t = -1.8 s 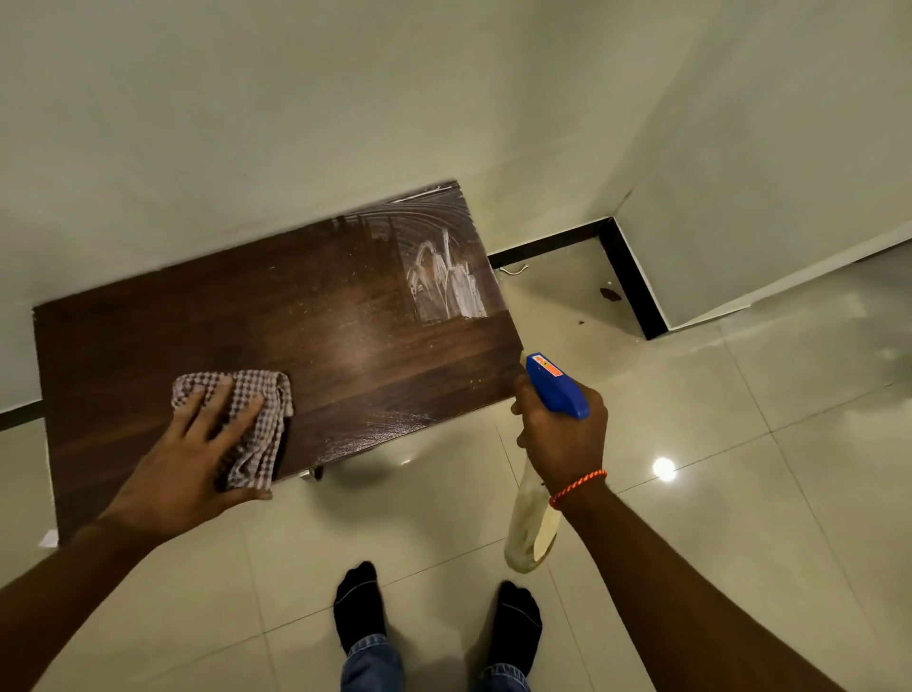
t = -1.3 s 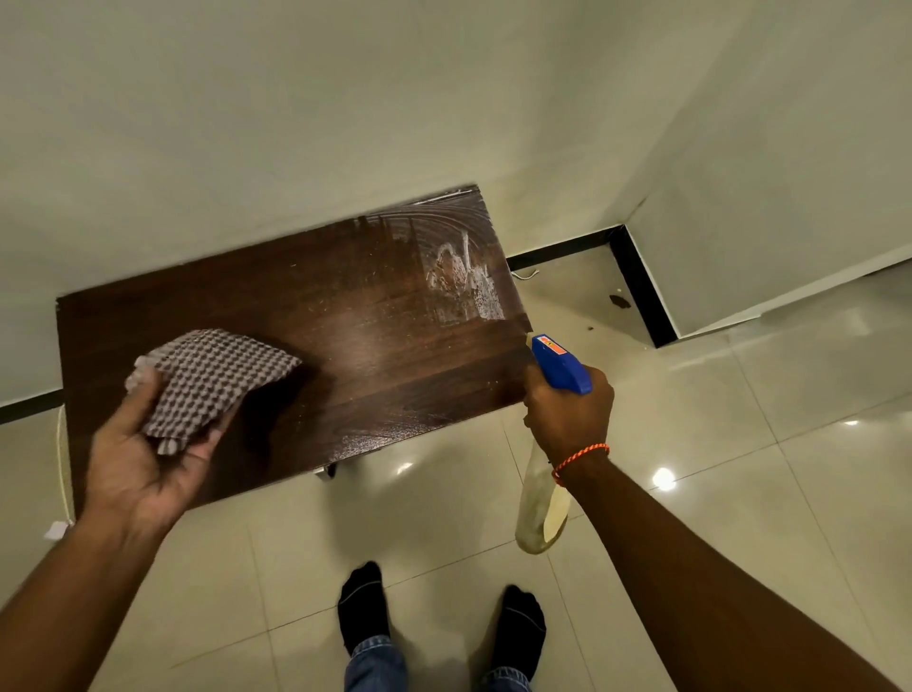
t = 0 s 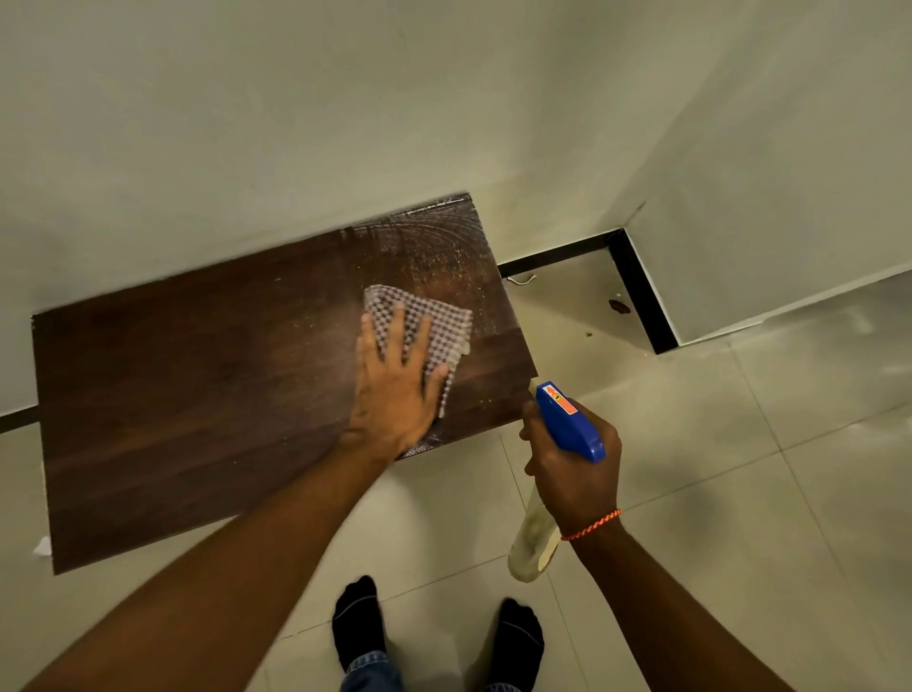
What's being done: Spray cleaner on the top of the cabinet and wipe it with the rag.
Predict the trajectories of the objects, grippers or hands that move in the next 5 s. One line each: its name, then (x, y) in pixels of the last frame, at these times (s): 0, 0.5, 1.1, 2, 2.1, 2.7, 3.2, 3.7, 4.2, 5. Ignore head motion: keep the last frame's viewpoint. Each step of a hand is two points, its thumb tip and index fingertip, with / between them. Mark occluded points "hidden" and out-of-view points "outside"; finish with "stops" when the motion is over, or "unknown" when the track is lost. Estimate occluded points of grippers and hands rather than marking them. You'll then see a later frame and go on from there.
checkered rag: (420, 337) (318, 321) (322, 268) (328, 268) (294, 273) (473, 235) (537, 377) (387, 432) (134, 504) (219, 289)
spray bottle with blue head: (551, 482) (545, 459) (552, 446) (545, 435) (548, 443) (591, 470) (584, 481) (524, 493) (445, 502) (449, 468)
left hand: (452, 366)/(431, 318) (341, 344)/(311, 302) (358, 282)/(319, 251) (342, 290)/(319, 250) (319, 294)/(290, 260) (487, 262)/(475, 220) (543, 430)/(559, 384) (377, 475)/(390, 421) (144, 537)/(128, 486) (263, 302)/(227, 272)
right hand: (533, 407)/(533, 420) (527, 387)/(528, 405) (533, 375)/(533, 387) (527, 368)/(526, 382) (530, 374)/(530, 386) (575, 401)/(573, 414) (570, 407)/(570, 417) (507, 419)/(510, 428) (415, 436)/(426, 433) (433, 404)/(440, 406)

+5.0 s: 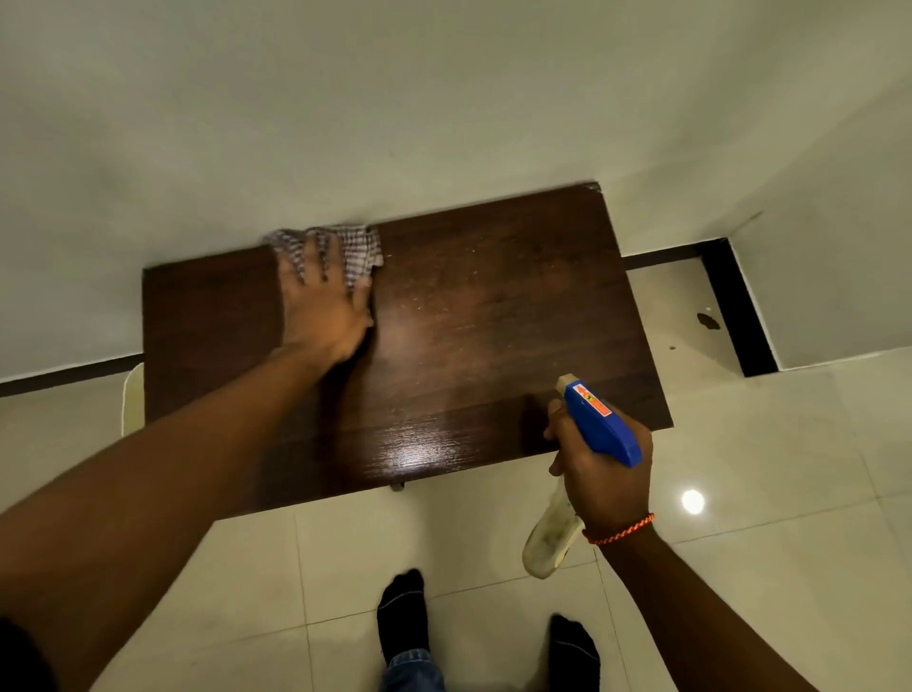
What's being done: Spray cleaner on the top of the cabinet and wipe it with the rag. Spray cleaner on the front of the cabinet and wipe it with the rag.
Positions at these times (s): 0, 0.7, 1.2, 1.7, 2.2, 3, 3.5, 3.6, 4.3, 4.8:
checkered rag: (328, 260) (607, 218) (662, 392) (473, 521) (458, 547) (460, 517) (450, 554) (449, 555) (452, 550) (456, 547)
spray bottle with blue head: (574, 479) (728, 506) (739, 535) (793, 591) (718, 658) (609, 538) (619, 538) (618, 537) (608, 554) (600, 556)
left hand: (371, 278)/(336, 242) (628, 252)/(612, 215) (690, 471)/(699, 431) (401, 502)/(472, 464) (396, 560)/(446, 503) (429, 546)/(442, 497) (427, 584)/(429, 529) (428, 585)/(429, 530) (431, 580)/(429, 523) (436, 574)/(432, 519)
right hand: (561, 407)/(563, 410) (716, 424)/(708, 436) (734, 450)/(730, 461) (787, 492)/(773, 497) (721, 573)/(710, 571) (613, 497)/(611, 499) (633, 502)/(630, 500) (631, 502)/(629, 499) (607, 497)/(617, 516) (599, 501)/(607, 501)

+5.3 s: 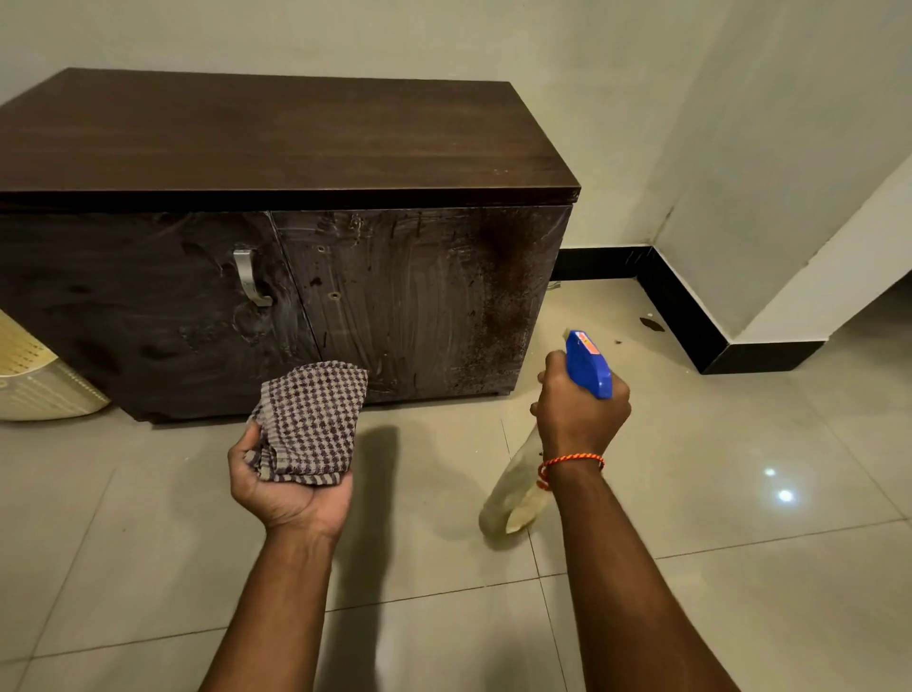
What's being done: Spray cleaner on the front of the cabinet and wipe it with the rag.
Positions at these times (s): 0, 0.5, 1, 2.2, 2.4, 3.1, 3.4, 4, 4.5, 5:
checkered rag: (309, 422) (297, 422) (286, 427) (339, 256) (451, 209) (522, 334) (509, 387) (531, 297) (552, 247) (497, 391)
spray bottle with blue head: (546, 435) (519, 413) (503, 480) (560, 425) (578, 426) (606, 437) (586, 439) (582, 437) (592, 436) (562, 432)
left hand: (264, 419)/(286, 386) (251, 420)/(274, 387) (239, 428)/(262, 394) (393, 281)/(343, 266) (483, 262)/(437, 188) (508, 376)/(545, 346) (488, 416)/(528, 394) (498, 334)/(551, 305) (527, 302)/(574, 261) (464, 407)/(509, 396)
right hand: (555, 357)/(552, 377) (513, 330)/(511, 345) (486, 376)/(499, 389) (570, 342)/(562, 354) (588, 348)/(581, 359) (609, 365)/(604, 373) (586, 369)/(583, 376) (577, 365)/(573, 377) (593, 364)/(587, 373) (561, 366)/(557, 379)

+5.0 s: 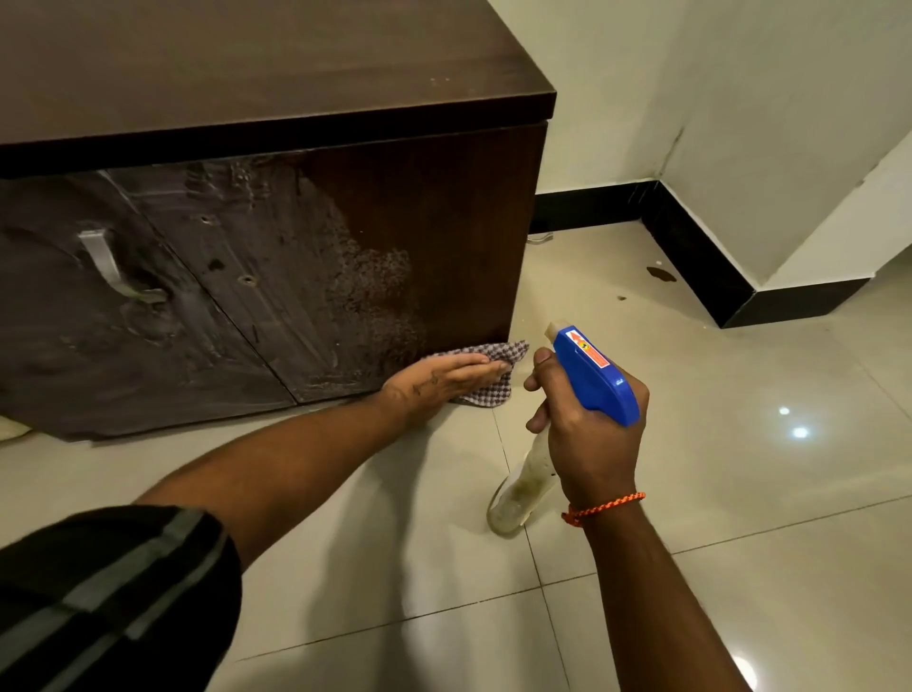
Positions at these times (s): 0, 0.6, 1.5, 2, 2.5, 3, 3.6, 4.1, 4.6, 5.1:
checkered rag: (482, 372) (482, 314) (370, 167) (435, 240) (436, 370) (440, 306) outside outside outside (30, 439)
spray bottle with blue head: (553, 435) (533, 444) (486, 442) (473, 449) (470, 455) (464, 450) (343, 436) (307, 428) (335, 491) (361, 506)
left hand: (446, 392)/(495, 378) (451, 360)/(499, 315) (327, 219)/(391, 160) (401, 296)/(458, 254) (390, 395)/(441, 377) (399, 342)/(453, 318) outside outside outside outside/(5, 407)
right hand: (547, 351)/(543, 365) (524, 351)/(520, 367) (463, 338)/(463, 356) (465, 341)/(461, 359) (454, 366)/(456, 377) (453, 356)/(455, 370) (329, 318)/(324, 340) (287, 311)/(281, 337) (317, 360)/(315, 379) (349, 379)/(355, 391)

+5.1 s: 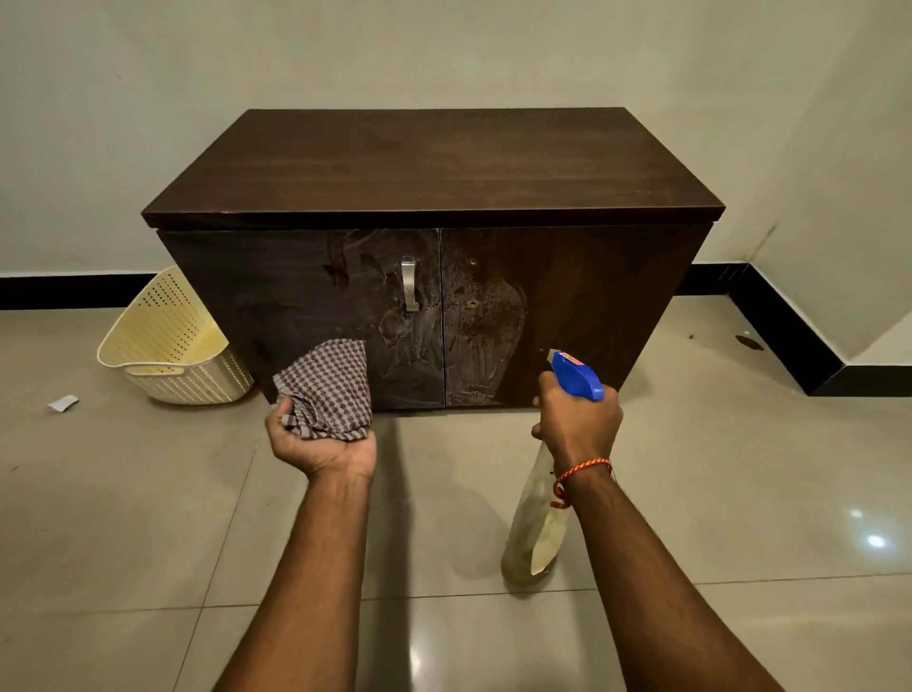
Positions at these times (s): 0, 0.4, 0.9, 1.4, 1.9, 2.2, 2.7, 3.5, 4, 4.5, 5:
checkered rag: (326, 390) (354, 409) (366, 418) (316, 368) (497, 232) (514, 279) (495, 402) (529, 230) (497, 348) (517, 393) (602, 395)
spray bottle with blue head: (549, 469) (550, 495) (553, 524) (559, 454) (583, 446) (596, 444) (583, 440) (594, 430) (609, 436) (628, 446) (694, 457)
left hand: (295, 397)/(311, 366) (323, 410)/(340, 384) (340, 417)/(358, 393) (362, 351)/(328, 337) (499, 277)/(509, 215) (514, 330)/(532, 282) (480, 421)/(518, 409) (528, 276)/(552, 230) (479, 375)/(514, 352) (490, 408)/(532, 396) (573, 409)/(624, 403)
right hand: (546, 378)/(551, 387) (541, 397)/(557, 401) (533, 421)/(547, 425) (552, 376)/(550, 382) (576, 367)/(574, 370) (584, 372)/(579, 387) (574, 375)/(571, 382) (588, 365)/(584, 368) (601, 372)/(599, 375) (623, 381)/(620, 385) (686, 389)/(681, 401)

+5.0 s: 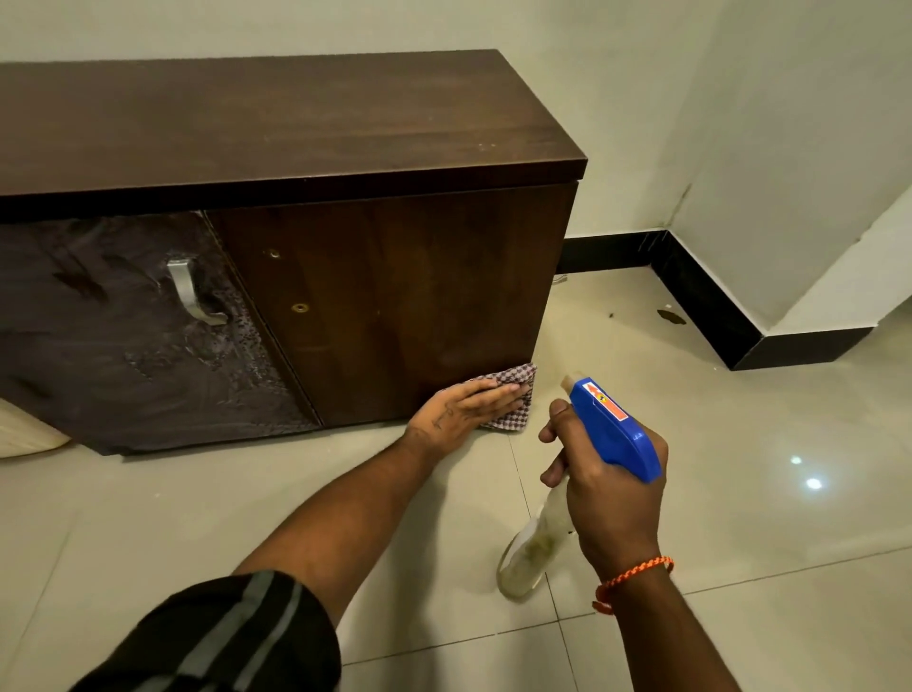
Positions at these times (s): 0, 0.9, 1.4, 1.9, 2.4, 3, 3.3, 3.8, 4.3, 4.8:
checkered rag: (502, 397) (408, 229) (344, 267) (381, 421) (367, 391) (331, 246) (440, 239) (575, 249) (505, 407) (441, 412)
spray bottle with blue head: (569, 491) (487, 471) (461, 491) (422, 482) (407, 481) (387, 463) (439, 453) (525, 453) (519, 477) (490, 472)
left hand: (474, 416)/(525, 406) (380, 280)/(426, 232) (318, 317)/(364, 283) (347, 438)/(395, 432) (325, 401)/(377, 394) (297, 280)/(355, 249) (408, 276)/(466, 238) (524, 298)/(590, 271) (459, 432)/(506, 409) (390, 429)/(439, 416)
right hand: (557, 402)/(555, 417) (477, 384)/(475, 396) (444, 409)/(444, 412) (409, 412)/(412, 421) (395, 406)/(397, 415) (374, 374)/(376, 390) (431, 363)/(432, 378) (517, 361)/(511, 381) (516, 396)/(511, 414) (484, 395)/(479, 407)

